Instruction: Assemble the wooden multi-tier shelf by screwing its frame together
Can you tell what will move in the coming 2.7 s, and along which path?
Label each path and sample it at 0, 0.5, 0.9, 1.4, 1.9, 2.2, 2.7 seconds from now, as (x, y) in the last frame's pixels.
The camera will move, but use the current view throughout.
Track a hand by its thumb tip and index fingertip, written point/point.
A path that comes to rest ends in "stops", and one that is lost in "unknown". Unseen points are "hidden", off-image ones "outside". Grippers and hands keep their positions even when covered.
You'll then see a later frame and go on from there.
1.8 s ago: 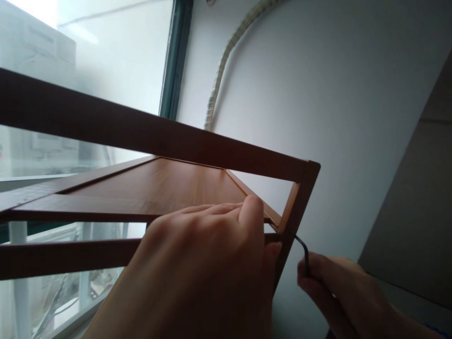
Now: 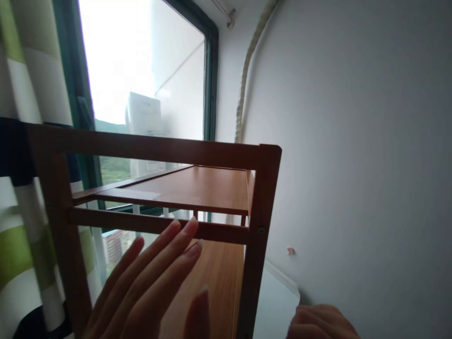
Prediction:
wooden multi-tier shelf: (191, 235) (191, 235) (213, 260) (215, 259) stops
metal hex key: hidden (350, 229) (267, 192) (265, 193) (268, 192) (269, 192) (268, 197)
left hand: (193, 281)/(195, 251) (259, 256)/(255, 227) (255, 248)/(254, 231) (251, 256)/(266, 240) (248, 267)/(267, 245) (251, 264)/(271, 240) unknown

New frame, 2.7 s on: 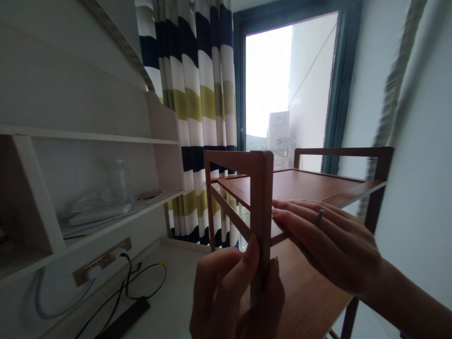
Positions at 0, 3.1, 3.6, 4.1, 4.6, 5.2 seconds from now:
wooden multi-tier shelf: (293, 268) (269, 271) (270, 277) (268, 277) (261, 283) (244, 271)
metal hex key: (319, 218) outside hidden hidden hidden hidden
right hand: (287, 235)/(277, 218) outside outside (311, 323)/(303, 319) (294, 319)/(289, 314) (277, 291)/(276, 288)

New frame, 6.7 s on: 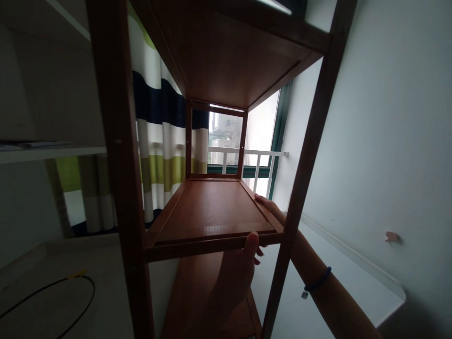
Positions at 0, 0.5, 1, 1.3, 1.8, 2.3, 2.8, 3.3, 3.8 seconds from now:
metal hex key: hidden hidden (311, 248) (301, 256) (308, 258) (306, 259) (299, 253) (294, 253) (296, 250)
left hand: (252, 231)/(261, 252) (280, 256)/(280, 248) (297, 262)/(277, 224) (282, 254)/(263, 227) (299, 256)/(260, 230) (292, 246)/(264, 228) (294, 249)/(266, 225) (288, 249)/(265, 228) (289, 249)/(265, 228)

